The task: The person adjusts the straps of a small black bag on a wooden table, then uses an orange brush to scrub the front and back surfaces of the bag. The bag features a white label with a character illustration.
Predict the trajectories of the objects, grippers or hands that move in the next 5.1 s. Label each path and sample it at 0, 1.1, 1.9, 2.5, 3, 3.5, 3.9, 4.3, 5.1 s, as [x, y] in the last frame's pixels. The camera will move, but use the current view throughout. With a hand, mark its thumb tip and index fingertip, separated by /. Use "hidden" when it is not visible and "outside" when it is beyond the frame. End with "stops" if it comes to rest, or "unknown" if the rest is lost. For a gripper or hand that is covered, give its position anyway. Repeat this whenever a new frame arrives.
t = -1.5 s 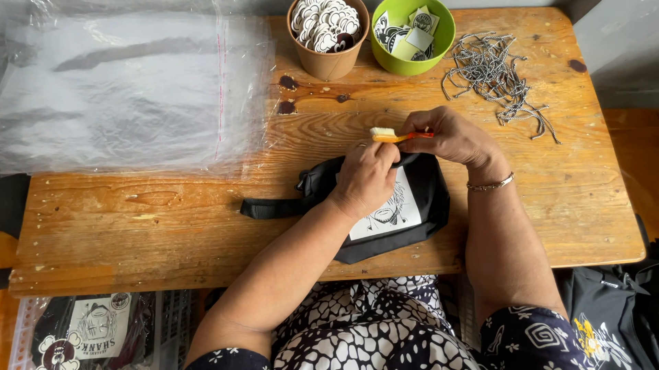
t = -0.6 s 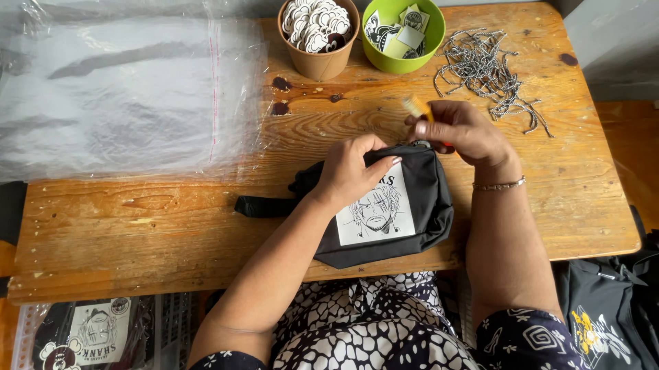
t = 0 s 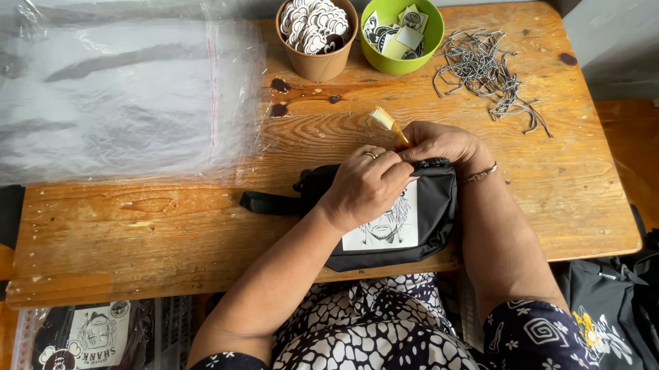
small black pouch with white label: [378, 214] [363, 203] [361, 206] [355, 197] [343, 172] stops
orange toothbrush: [398, 134] [385, 135] [401, 155] [383, 138] [403, 117] [405, 126] [393, 135] [399, 187] [388, 176]
left hand: [411, 173]/[405, 173] [391, 178]/[393, 165] [388, 181]/[383, 167] [378, 146]/[369, 148] [343, 127]/[345, 126] [346, 124]/[341, 121] stops
right hand: [385, 165]/[393, 169] [392, 156]/[394, 160] [404, 185]/[392, 167] [382, 163]/[382, 152] [413, 118]/[419, 119] [420, 128]/[427, 123] [403, 135]/[417, 134] [409, 181]/[412, 173] [400, 174]/[405, 172]

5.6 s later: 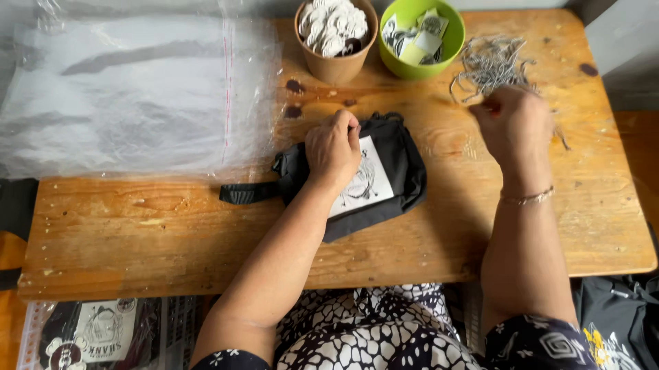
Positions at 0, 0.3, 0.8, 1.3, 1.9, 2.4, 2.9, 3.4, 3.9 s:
small black pouch with white label: [352, 176] [352, 164] [375, 165] [376, 167] [382, 173] [380, 172] stops
orange toothbrush: [468, 104] [407, 136] [424, 108] [400, 122] [480, 114] [432, 165] [437, 133] [423, 190] [439, 122]
left hand: [358, 129]/[353, 127] [335, 115]/[333, 111] [341, 167]/[325, 140] [404, 198]/[398, 158] [411, 205]/[405, 160] [405, 213]/[389, 146] [401, 222]/[379, 151] [398, 225]/[377, 144] [395, 225]/[376, 139]
right hand: [471, 114]/[481, 108] [428, 145]/[419, 133] [439, 124]/[439, 112] [406, 138]/[401, 132] [499, 120]/[499, 117] [451, 163]/[451, 164] [459, 137]/[453, 132] [445, 184]/[436, 176] [461, 128]/[456, 118]

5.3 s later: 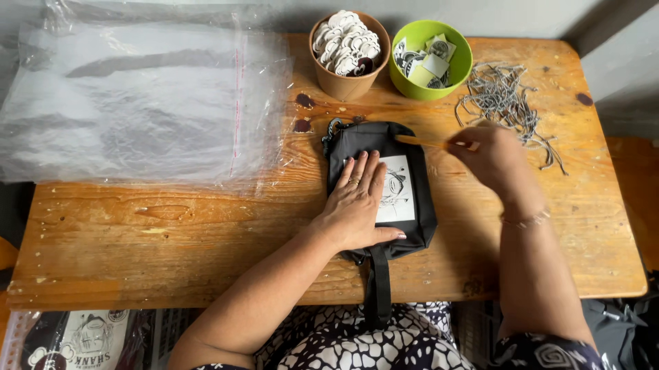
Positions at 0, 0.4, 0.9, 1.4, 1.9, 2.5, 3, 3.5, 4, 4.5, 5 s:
orange toothbrush: [435, 144] [410, 143] [424, 141] [415, 138] [452, 195] [442, 213] [430, 194] [384, 223] [389, 219] [433, 177] [468, 135]
left hand: [406, 238]/[381, 166] [408, 235]/[383, 166] [404, 234]/[383, 163] [408, 238]/[389, 166] [404, 240]/[388, 162] [392, 236]/[379, 156] [396, 221]/[378, 154] [393, 180]/[378, 157] [387, 177]/[378, 155] [400, 227]/[365, 145] [398, 230]/[366, 140]
right hand: [449, 151]/[450, 141] [423, 147]/[423, 138] [439, 143]/[442, 138] [430, 140]/[431, 136] [471, 194]/[472, 195] [460, 211]/[454, 209] [449, 194]/[465, 197] [389, 226]/[385, 222] [400, 218]/[395, 217] [446, 180]/[442, 177] [478, 140]/[464, 134]

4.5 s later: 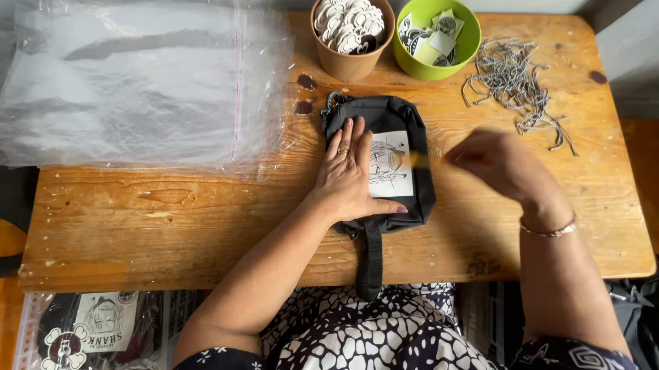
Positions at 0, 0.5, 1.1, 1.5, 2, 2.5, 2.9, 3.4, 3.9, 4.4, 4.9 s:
orange toothbrush: [437, 160] [474, 116] [421, 165] [437, 123] [416, 119] [410, 111] [440, 112] [381, 112] [431, 121] [418, 117] [439, 189]
left hand: [403, 211]/[367, 128] [401, 214]/[368, 122] [400, 215]/[369, 123] [402, 215]/[383, 134] [407, 216]/[381, 138] [407, 217]/[383, 137] [402, 214]/[383, 135] [410, 217]/[385, 138] [407, 220]/[387, 140] [407, 220]/[385, 140] [403, 208]/[374, 125]
right hand: [450, 163]/[446, 160] [484, 122]/[469, 115] [440, 165]/[438, 163] [452, 128]/[452, 124] [430, 122]/[434, 114] [424, 117]/[427, 111] [453, 119]/[465, 121] [394, 113]/[398, 107] [447, 126]/[452, 116] [433, 122]/[437, 113] [452, 188]/[450, 187]

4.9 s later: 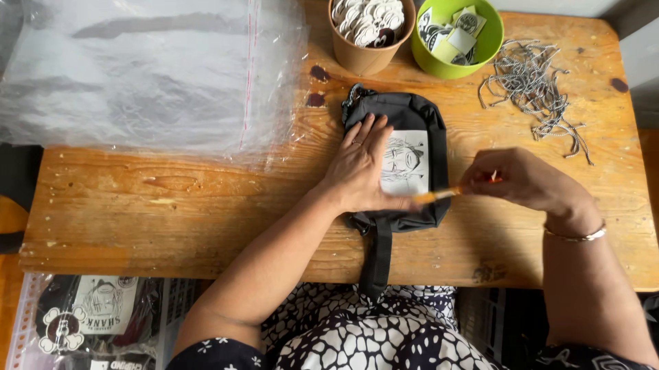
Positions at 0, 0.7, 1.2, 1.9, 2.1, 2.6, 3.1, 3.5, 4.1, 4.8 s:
small black pouch with white label: [394, 162] [396, 165] [396, 165] [396, 164] [394, 164] [394, 165] [395, 165] [396, 165] [393, 165] [382, 156]
orange toothbrush: [451, 192] [401, 141] [452, 128] [445, 121] [464, 154] [460, 145] [409, 116] [435, 121] [479, 169] [459, 183]
left hand: [414, 210]/[389, 123] [431, 206]/[418, 167] [423, 224]/[418, 161] [425, 210]/[417, 163] [414, 202]/[403, 147] [421, 204]/[400, 137] [423, 204]/[402, 139] [424, 206]/[404, 139] [419, 181]/[405, 134] [401, 167]/[397, 128]
right hand: [464, 192]/[462, 191] [419, 145]/[418, 134] [471, 137]/[475, 129] [459, 126]/[464, 121] [483, 160]/[486, 160] [475, 152]/[478, 143] [423, 117]/[425, 113] [450, 129]/[454, 119] [504, 172]/[500, 169] [481, 181]/[479, 177]

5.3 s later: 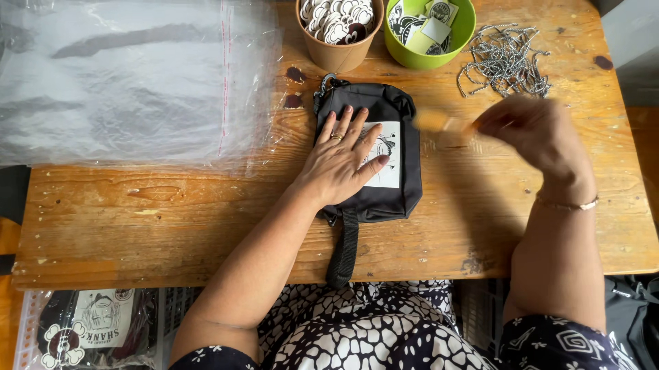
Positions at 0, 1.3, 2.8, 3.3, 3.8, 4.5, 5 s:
small black pouch with white label: [367, 153] [387, 171] [397, 178] [389, 177] stops
orange toothbrush: [455, 125] [431, 142] [409, 126] [429, 138] [391, 132] [384, 122] [398, 118]
left hand: [386, 161]/[380, 124] [399, 163]/[371, 144] [405, 173]/[391, 133] [384, 163]/[374, 148] [412, 180]/[384, 149] [405, 195]/[391, 149] [400, 197]/[392, 150]
right hand: [479, 132]/[481, 124] [452, 147]/[454, 144] [430, 132]/[430, 128] [451, 144]/[451, 142] [410, 140]/[409, 128] [402, 124]/[399, 118] [418, 116]/[415, 111]

